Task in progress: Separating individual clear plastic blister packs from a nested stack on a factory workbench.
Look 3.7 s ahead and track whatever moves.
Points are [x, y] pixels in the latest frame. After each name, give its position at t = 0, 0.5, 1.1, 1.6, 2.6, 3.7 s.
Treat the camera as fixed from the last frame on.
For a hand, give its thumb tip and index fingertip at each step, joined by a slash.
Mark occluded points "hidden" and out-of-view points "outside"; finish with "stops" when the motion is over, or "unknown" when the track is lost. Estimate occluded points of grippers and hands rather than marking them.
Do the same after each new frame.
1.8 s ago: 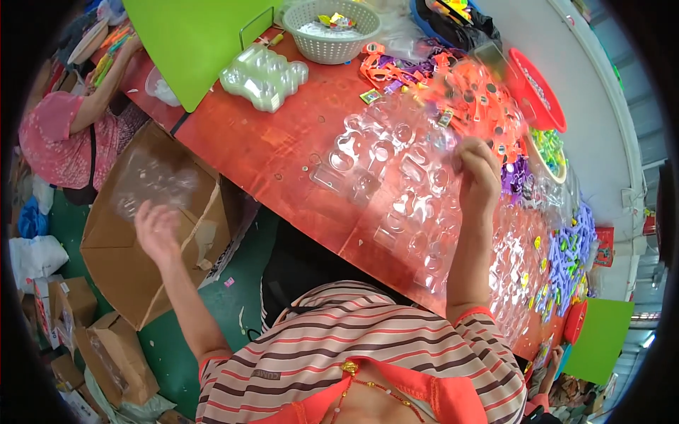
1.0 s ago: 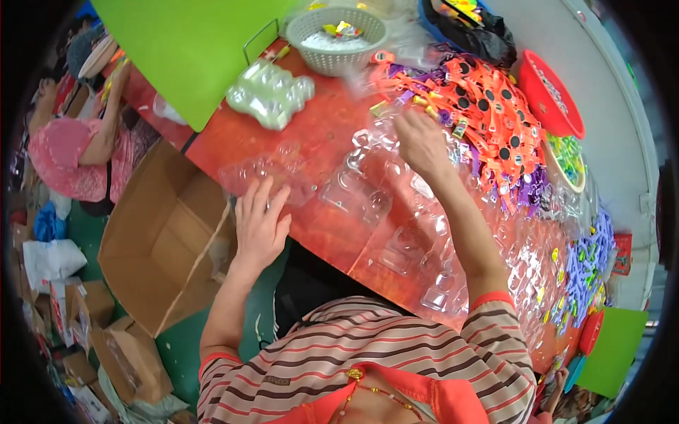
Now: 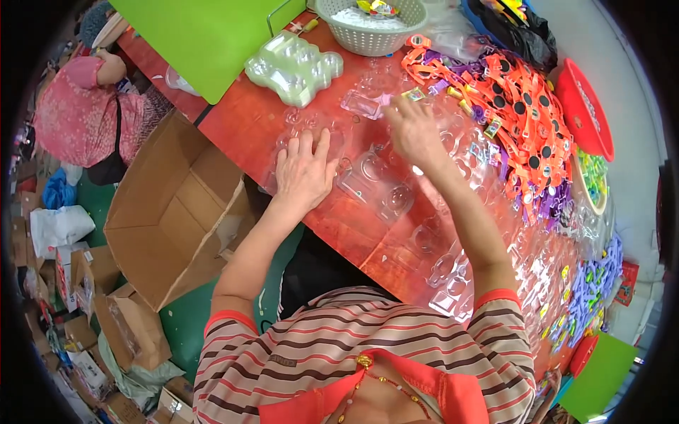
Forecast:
nested stack of clear blister packs: [294, 68] [294, 68] [294, 68] [294, 68] [270, 69] [245, 140]
clear plastic blister pack: [302, 146] [327, 154] [340, 147] [330, 141] [304, 145] [304, 145]
clear plastic blister pack: [373, 93] [373, 93] [389, 83] [382, 83] hidden hidden
left hand: [333, 163]/[326, 134] [328, 148]/[331, 126] [360, 129]/[366, 102] [366, 123]/[370, 95] [244, 91]/[225, 70] [192, 147]/[185, 121]
right hand: [399, 123]/[386, 105] [382, 147]/[372, 131] [396, 105]/[406, 86] [395, 85]/[402, 64] [263, 65]/[266, 55] [531, 99]/[521, 89]

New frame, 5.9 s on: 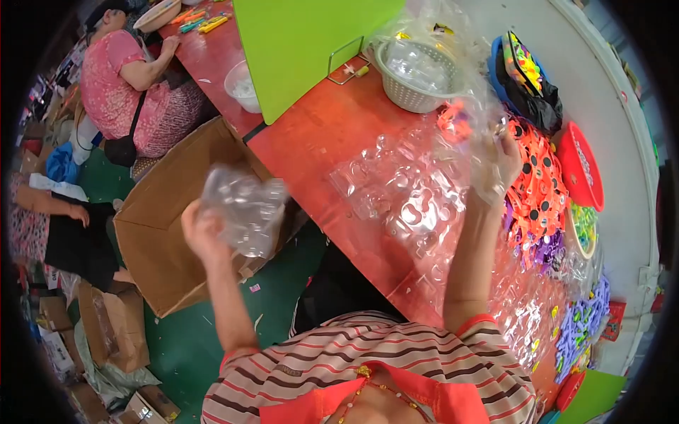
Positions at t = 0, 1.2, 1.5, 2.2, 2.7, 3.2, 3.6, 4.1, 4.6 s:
nested stack of clear blister packs: [243, 210] [306, 152] [310, 212] [309, 222] [317, 230] [316, 219] [402, 177] [432, 166] [400, 194]
clear plastic blister pack: [475, 122] [353, 104] stops
clear plastic blister pack: hidden hidden hidden hidden hidden hidden [271, 207] [297, 150] [315, 151]
left hand: [213, 218]/[200, 198] [299, 212]/[250, 147] [305, 214]/[285, 156] [318, 231]/[304, 167] [317, 221]/[309, 173] [287, 213]/[294, 177] [227, 208]/[224, 183] [283, 173]/[258, 159] [304, 183]/[288, 159]
right hand: [484, 131]/[480, 128] [294, 203]/[297, 188] [309, 210]/[312, 197] [315, 218]/[316, 216] [319, 221]/[317, 218] [336, 212]/[334, 212] [465, 156]/[449, 147] [501, 171]/[497, 166] [439, 183]/[437, 182]

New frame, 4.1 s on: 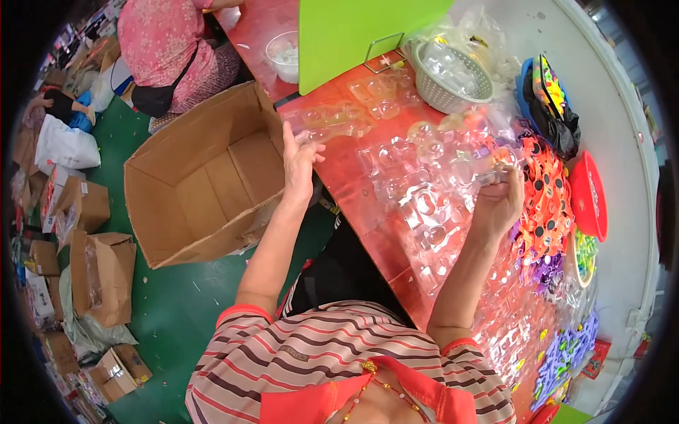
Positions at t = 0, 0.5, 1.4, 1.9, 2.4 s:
nested stack of clear blister packs: [454, 157] [423, 173] [399, 219] [367, 227] [342, 234]
clear plastic blister pack: [327, 123] [344, 127] stops
left hand: [310, 141]/[286, 126] [331, 150]/[319, 126] [406, 220]/[410, 174] [340, 239]/[356, 217] [313, 193]/[319, 188]
right hand: [517, 171]/[514, 166] [460, 170]/[459, 168] [422, 202]/[411, 200] [356, 248]/[353, 242] [542, 251]/[538, 237]

